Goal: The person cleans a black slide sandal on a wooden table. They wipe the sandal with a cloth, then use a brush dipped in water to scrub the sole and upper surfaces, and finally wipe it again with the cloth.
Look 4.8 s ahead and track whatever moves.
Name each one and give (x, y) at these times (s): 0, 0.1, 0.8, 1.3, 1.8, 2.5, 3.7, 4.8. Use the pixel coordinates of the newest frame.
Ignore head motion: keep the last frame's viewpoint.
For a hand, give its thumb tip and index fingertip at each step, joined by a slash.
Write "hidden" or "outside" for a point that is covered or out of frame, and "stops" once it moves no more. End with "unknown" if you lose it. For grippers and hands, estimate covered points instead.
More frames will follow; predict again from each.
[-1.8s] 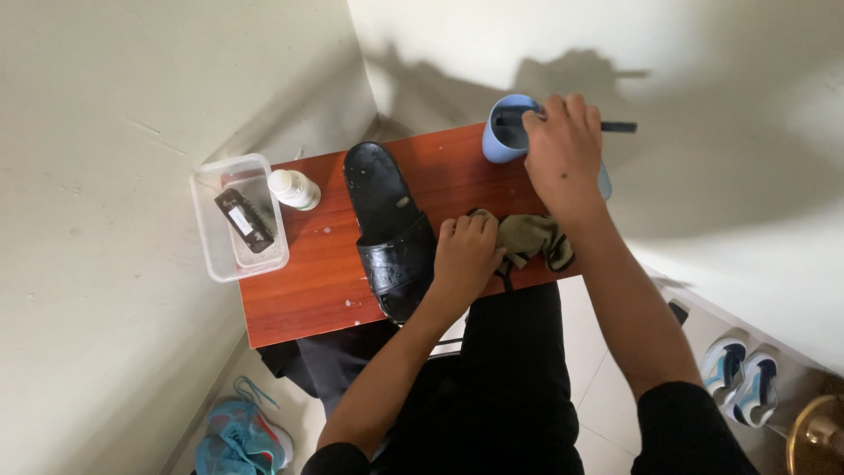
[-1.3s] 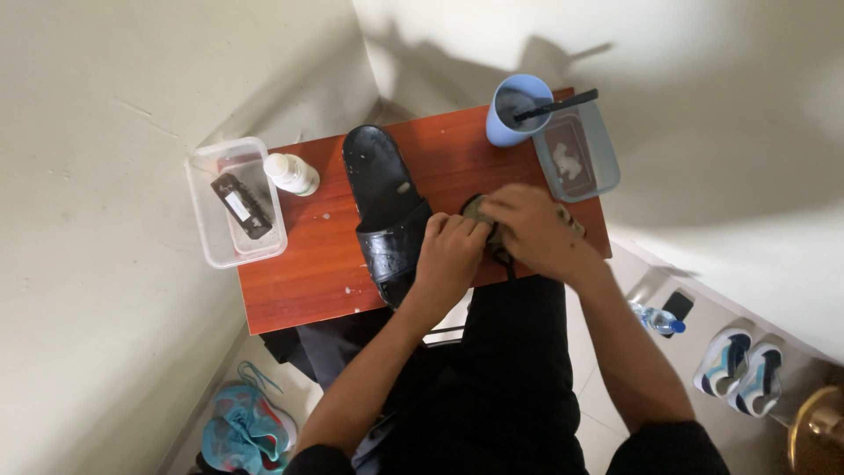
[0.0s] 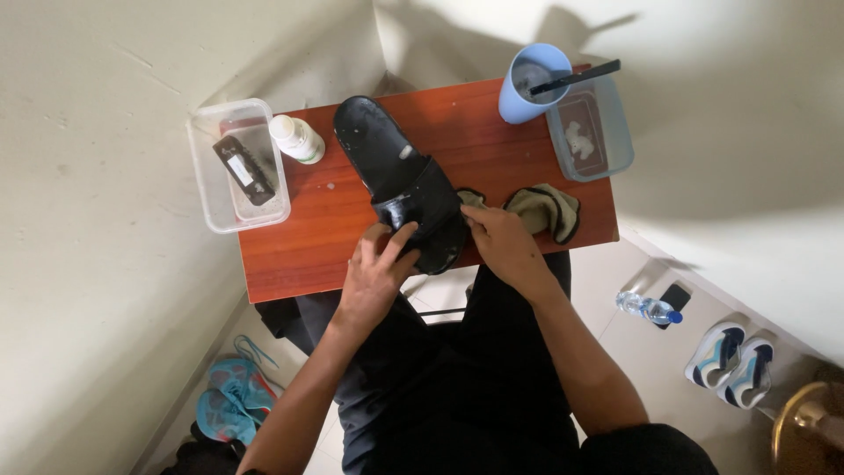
black slide sandal: (401, 183) (399, 184) (400, 181) (399, 180) (399, 177) (398, 179) (415, 183) (401, 229)
olive cloth with black trim: (534, 211) (534, 213) (515, 245) (533, 228) (535, 215) (516, 211) (527, 212) (531, 213)
left hand: (412, 272)/(414, 253) (416, 271)/(417, 252) (424, 265)/(422, 246) (458, 277)/(446, 261) (479, 254)/(470, 258) (430, 256)/(431, 230) (426, 237)/(417, 208) (428, 257)/(413, 256)
right hand: (474, 219)/(459, 204) (475, 226)/(458, 209) (461, 263)/(449, 249) (587, 190)/(575, 169) (583, 182)/(577, 166) (495, 236)/(489, 223) (557, 208)/(554, 195) (504, 213)/(487, 203)

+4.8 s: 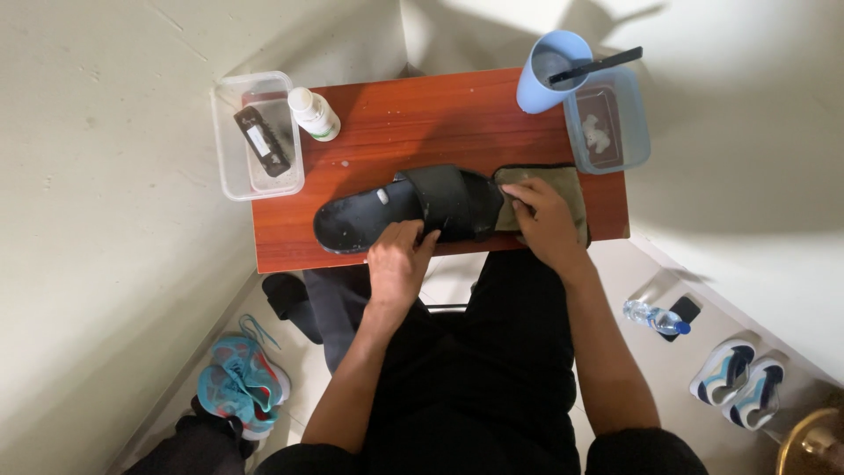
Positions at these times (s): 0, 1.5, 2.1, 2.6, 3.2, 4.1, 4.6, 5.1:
black slide sandal: (411, 211) (467, 203) (499, 221) (509, 187) (449, 163) (441, 211) (419, 216) (419, 216)
black toothbrush: (596, 66) (596, 66) (596, 66) (596, 66) (596, 66) (596, 66) (574, 73) (610, 93)
left hand: (437, 237)/(422, 234) (458, 263)/(443, 256) (424, 284)/(400, 260) (540, 199)/(526, 190) (418, 129)/(422, 88) (453, 239)/(416, 161) (547, 147)/(553, 99) (547, 143)/(551, 100)
right hand: (516, 199)/(500, 187) (511, 247)/(536, 236) (575, 203)/(581, 191) (534, 171)/(550, 137) (414, 202)/(475, 175) (446, 237)/(432, 179) (582, 83)/(579, 63) (643, 124)/(639, 125)

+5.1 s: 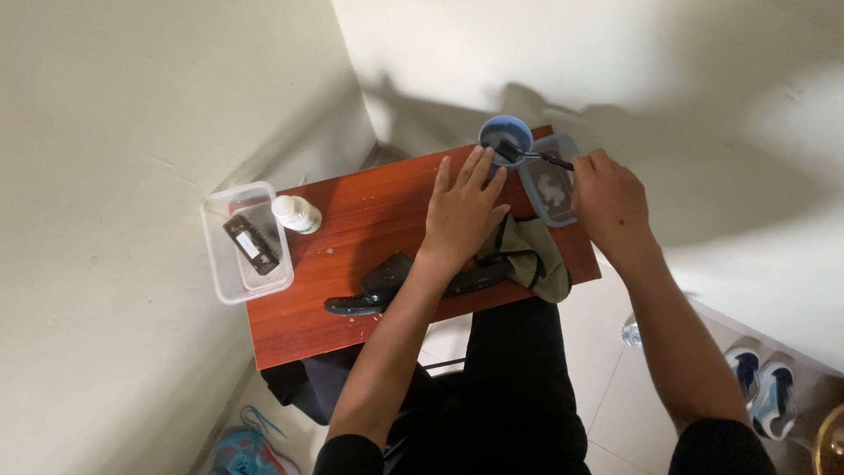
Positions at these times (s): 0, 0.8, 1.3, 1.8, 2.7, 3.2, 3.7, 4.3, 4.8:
black slide sandal: (402, 286) (402, 286) (402, 286) (402, 286) (440, 281) (428, 276) (431, 270) (440, 265) (438, 262)
black toothbrush: (551, 160) (582, 190) (601, 192) (591, 203) (506, 307) (428, 356) (437, 338) (451, 321) (467, 302)
left hand: (507, 208)/(503, 172) (561, 257)/(554, 224) (561, 258)/(556, 227) (559, 264)/(556, 228) (392, 333)/(384, 293) (402, 337)/(383, 304) (405, 338)/(387, 307) (416, 329)/(411, 294) (414, 324)/(406, 288)
right hand: (586, 179)/(583, 180) (598, 214)/(590, 197) (624, 216)/(611, 207) (608, 221)/(598, 212) (522, 275)/(539, 289) (415, 317)/(454, 307) (430, 298)/(469, 288) (423, 299)/(463, 288) (436, 283)/(474, 274)

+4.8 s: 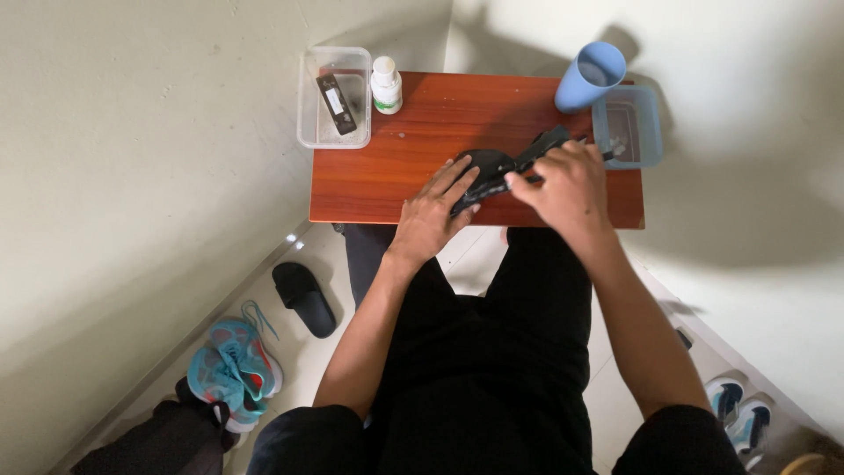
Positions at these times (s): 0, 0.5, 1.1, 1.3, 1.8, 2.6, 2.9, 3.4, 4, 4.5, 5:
black toothbrush: (554, 170) (563, 161) (536, 181) (565, 165) (562, 172) (566, 167) (577, 165) (562, 171) (570, 171) stops
right hand: (506, 178)/(541, 182) (520, 163)/(551, 173) (491, 177)/(524, 191) (525, 165)/(553, 177) (525, 169)/(549, 184) (533, 159)/(553, 176) (544, 154)/(565, 173) (529, 164)/(547, 181) (542, 162)/(559, 183) (548, 159)/(567, 180) (549, 162)/(567, 182)

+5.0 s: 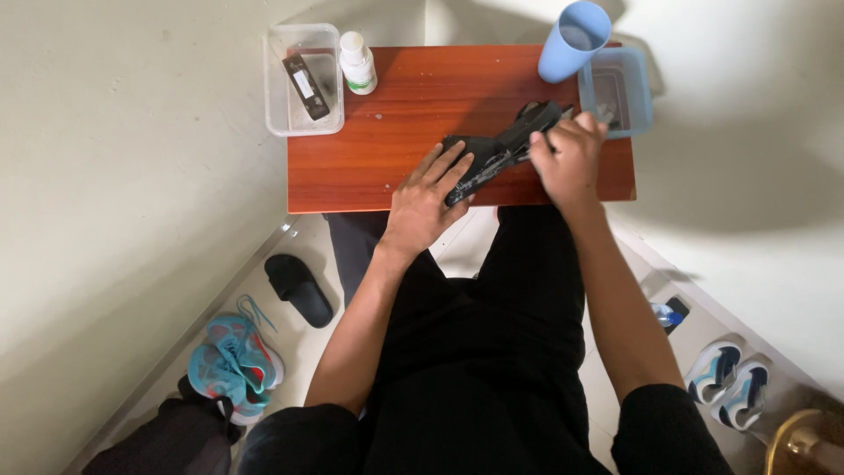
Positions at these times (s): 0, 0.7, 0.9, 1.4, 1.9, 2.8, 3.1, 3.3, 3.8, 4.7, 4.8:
black slide sandal: (498, 149) (496, 148) (496, 147) (493, 146) (495, 150) (497, 154) (499, 148) (506, 138) (501, 122) stops
black toothbrush: (562, 139) (545, 144) (528, 158) (513, 165) (535, 154) (549, 146) (547, 143) (572, 133) (566, 122) (574, 127) (589, 120)
left hand: (473, 197)/(475, 156) (473, 196)/(473, 154) (472, 196)/(473, 155) (468, 198)/(474, 154) (472, 196)/(474, 155) (473, 203)/(475, 163) (472, 200)/(475, 155) (477, 188)/(478, 142) (480, 168)/(484, 121) (472, 173)/(484, 127) (471, 172)/(484, 124)
right hand: (535, 136)/(555, 156) (517, 143)/(535, 162) (498, 154)/(517, 174) (478, 161)/(504, 180) (505, 148)/(523, 169) (525, 135)/(540, 160) (516, 140)/(534, 165) (541, 124)/(559, 149) (532, 111)/(549, 143) (538, 113)/(556, 142) (551, 110)/(571, 135)

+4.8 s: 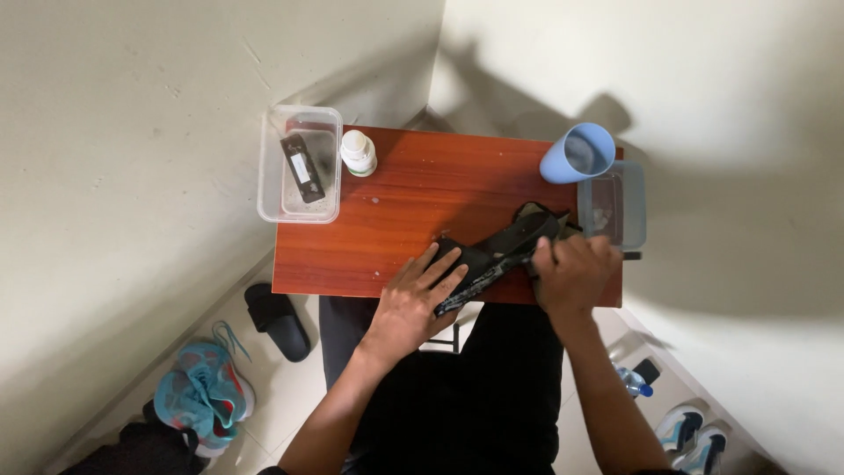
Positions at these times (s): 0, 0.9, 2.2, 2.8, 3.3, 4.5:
black slide sandal: (491, 260) (490, 266) (490, 266) (489, 265) (487, 268) (470, 277)
black toothbrush: (578, 256) (564, 253) (569, 262) (539, 268) (544, 264) (559, 265)
left hand: (457, 303)/(474, 268) (457, 305)/(471, 268) (467, 306)/(465, 267) (463, 297)/(476, 257) (463, 299)/(475, 259) (435, 311)/(449, 270)
right hand: (543, 239)/(559, 264) (538, 240)/(547, 268) (549, 243)/(554, 271) (516, 259)/(522, 284) (520, 255)/(527, 280) (523, 254)/(531, 280)

